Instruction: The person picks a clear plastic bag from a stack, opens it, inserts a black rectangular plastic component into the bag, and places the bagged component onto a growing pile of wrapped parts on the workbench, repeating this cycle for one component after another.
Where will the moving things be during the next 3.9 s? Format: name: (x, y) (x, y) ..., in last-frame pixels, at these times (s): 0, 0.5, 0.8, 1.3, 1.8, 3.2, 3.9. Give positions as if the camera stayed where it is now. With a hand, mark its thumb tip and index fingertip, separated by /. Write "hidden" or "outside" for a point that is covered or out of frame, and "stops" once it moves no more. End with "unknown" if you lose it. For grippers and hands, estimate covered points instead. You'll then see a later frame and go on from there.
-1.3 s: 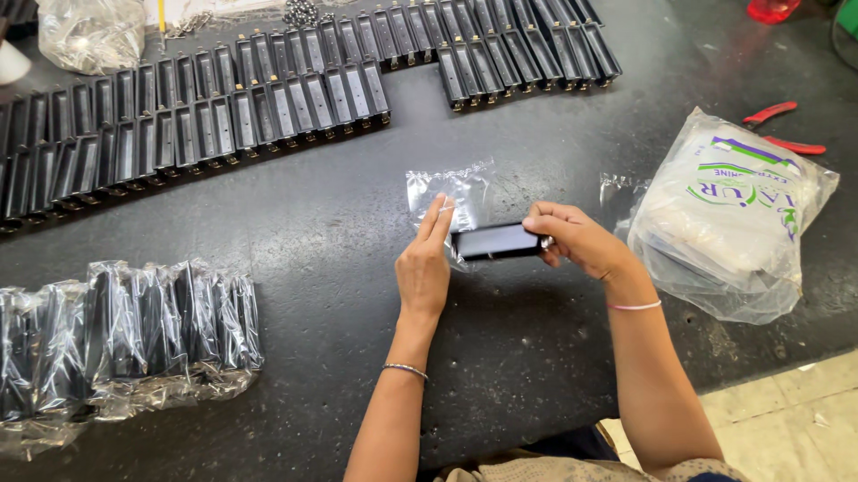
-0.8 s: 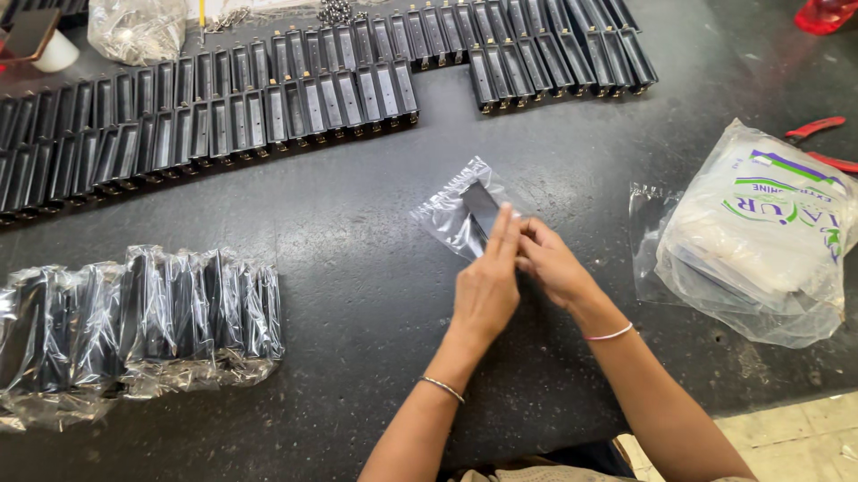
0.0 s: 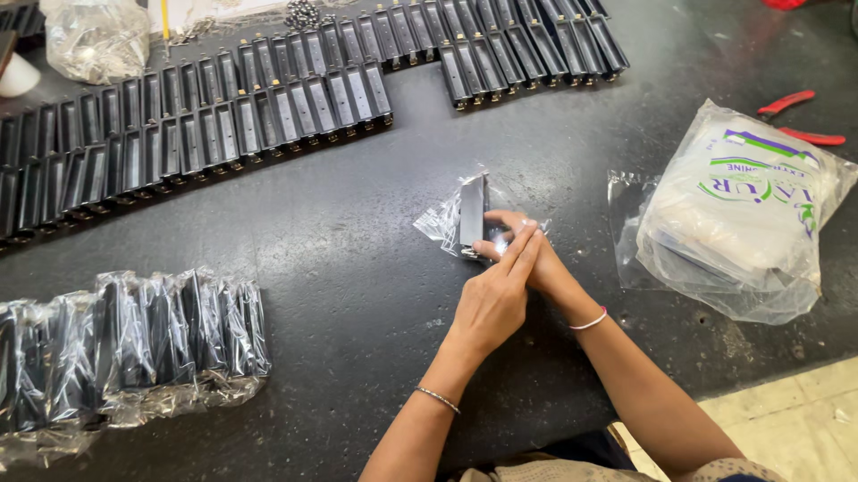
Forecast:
black plastic battery holder: (472, 217) (452, 264) (456, 280) (464, 284) (478, 286) (490, 236) (477, 271)
small clear plastic bag: (459, 220) (451, 273) (463, 275) (487, 270) (486, 283) (481, 225) (476, 272)
left hand: (512, 282)/(535, 230) (523, 280)/(537, 235) (441, 250)/(443, 233) (470, 263)/(463, 246) (467, 248)/(431, 239) (404, 212)/(416, 212) (462, 232)/(451, 224)
right hand: (478, 248)/(488, 221) (496, 280)/(479, 266) (481, 282)/(466, 267) (551, 194)/(539, 183) (547, 203)/(538, 204) (516, 216)/(504, 208) (494, 246)/(483, 240)

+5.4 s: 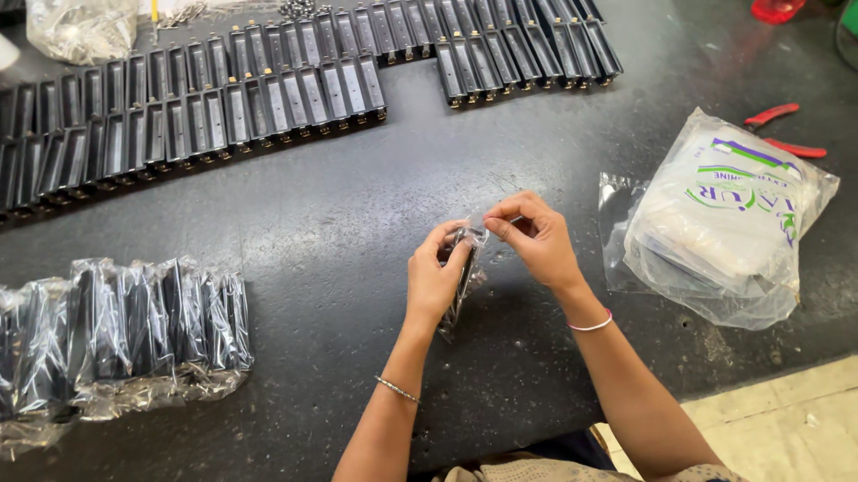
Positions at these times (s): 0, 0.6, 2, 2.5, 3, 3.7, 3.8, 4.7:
black plastic battery holder: (459, 278) (459, 275) (468, 264) (466, 253) (473, 254) (483, 247) (486, 240) hidden
small clear plastic bag: (464, 270) (465, 264) (476, 258) (475, 248) (479, 251) (488, 245) (491, 239) hidden
left hand: (468, 240)/(464, 223) (469, 239)/(455, 229) (475, 251)/(479, 232) (481, 247)/(469, 229) (478, 250)/(473, 230) (487, 249)/(477, 229) (490, 245)/(472, 221) (54, 235)/(32, 220)
right hand: (490, 225)/(490, 216) (488, 234)/(479, 222) (485, 234)/(474, 233) (482, 254)/(469, 234) (486, 239)/(473, 232) (503, 239)/(487, 222) (509, 231)/(492, 217) (511, 202)/(500, 192)

